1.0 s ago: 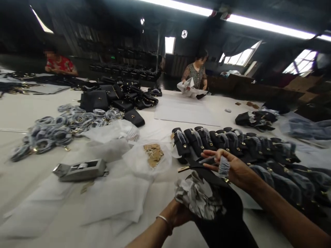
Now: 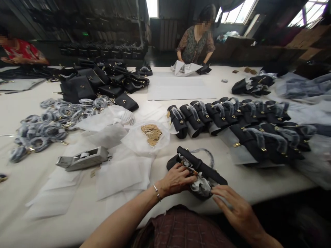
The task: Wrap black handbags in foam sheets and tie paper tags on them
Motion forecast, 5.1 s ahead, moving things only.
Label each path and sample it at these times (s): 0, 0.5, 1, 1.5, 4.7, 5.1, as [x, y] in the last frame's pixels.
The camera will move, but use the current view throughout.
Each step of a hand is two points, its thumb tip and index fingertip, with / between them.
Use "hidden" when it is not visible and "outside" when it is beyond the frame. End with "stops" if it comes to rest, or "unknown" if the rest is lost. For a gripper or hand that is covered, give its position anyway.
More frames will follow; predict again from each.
black handbag: [197, 174] [197, 174] [198, 170] [198, 167] hidden [184, 170]
left hand: [193, 186]/[196, 178] [191, 174]/[193, 167] [192, 167]/[190, 159] [195, 184]/[198, 176] unknown
right hand: [216, 196]/[212, 189] [198, 181]/[194, 179] [200, 185]/[196, 173] [203, 181]/[200, 171] unknown

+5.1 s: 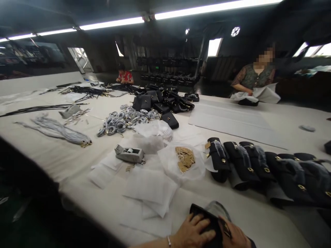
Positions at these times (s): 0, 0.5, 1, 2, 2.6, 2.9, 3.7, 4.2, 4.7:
black handbag: [215, 226] [222, 223] [227, 227] [235, 232] [235, 232] [235, 232] [235, 221] stops
white foam sheet: [148, 186] [148, 186] [147, 186] [145, 203] [140, 200] [163, 185] outside [239, 246] [240, 244]
left hand: outside/[215, 232] [197, 207]/[198, 200] [142, 178]/[142, 169] [134, 197]/[136, 188] [132, 192]/[131, 189] [170, 207]/[172, 211] [233, 225]/[230, 218] [236, 226]/[231, 214] [235, 221]/[230, 212]
right hand: [224, 227]/[219, 219] [233, 213]/[234, 209] [232, 209]/[234, 206] outside/[243, 244] [225, 242]/[219, 233] outside/[222, 230] [244, 227]/[244, 227] [243, 228]/[242, 222] [242, 224]/[244, 222]

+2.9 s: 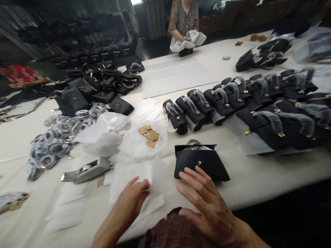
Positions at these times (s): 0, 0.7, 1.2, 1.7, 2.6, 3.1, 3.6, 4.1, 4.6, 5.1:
black handbag: [200, 163] [198, 156] [198, 156] [198, 156] [196, 158] [198, 162] [202, 168] [204, 172] [202, 172] [201, 170]
white foam sheet: [132, 179] [203, 172] [203, 168] [203, 167] [201, 164] [198, 168] [200, 175] [204, 180] [200, 180] [201, 181]
left hand: [145, 192]/[149, 192] [196, 161]/[194, 158] [199, 160]/[195, 154] [198, 157]/[194, 152] [203, 174]/[203, 165] [203, 176]/[203, 167] [204, 176]/[201, 172] [198, 189]/[201, 178] [198, 187]/[203, 181] [198, 188]/[203, 182]
right hand: [185, 203]/[178, 186] [203, 158]/[203, 157] [202, 158]/[202, 154] [202, 156]/[203, 153] [196, 143]/[195, 143] [201, 159]/[197, 158] [204, 174]/[199, 170] [205, 176]/[201, 175] [204, 175]/[203, 177] [203, 172]/[205, 177]

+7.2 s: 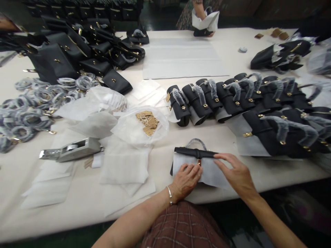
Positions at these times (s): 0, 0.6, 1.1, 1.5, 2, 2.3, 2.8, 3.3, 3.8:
white foam sheet: [203, 172] [200, 175] [194, 175] [195, 176] [190, 176] [191, 174] [191, 170] [192, 171] [194, 168]
right hand: [217, 160]/[216, 156] [200, 165]/[199, 169] [199, 164]/[201, 167] [195, 165]/[199, 168] [200, 164]/[200, 167] [199, 165]/[197, 167] [200, 163]/[200, 164] [200, 163]/[201, 167] [197, 165]/[200, 171]

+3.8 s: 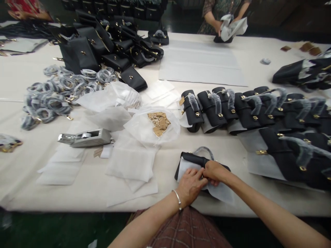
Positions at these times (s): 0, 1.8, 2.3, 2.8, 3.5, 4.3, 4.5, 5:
black handbag: [202, 169] [208, 160] stops
white foam sheet: [203, 178] [190, 174] [190, 174] [190, 174] [190, 174] hidden hidden hidden
brown paper tag with string: hidden hidden [153, 136] [153, 139] [164, 183] [184, 187] [187, 181] [185, 177]
left hand: [204, 184]/[205, 182] [159, 142]/[156, 141] [154, 139]/[153, 140] [149, 144]/[150, 146] [171, 181]/[174, 174] [193, 184]/[198, 176] [192, 183]/[197, 178] [194, 185]/[194, 169]

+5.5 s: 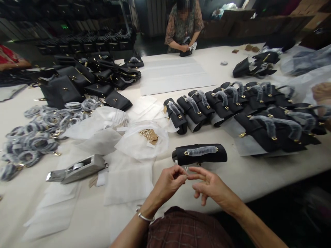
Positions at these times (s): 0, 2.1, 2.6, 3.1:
brown paper tag with string: [182, 170] hidden hidden [179, 154]

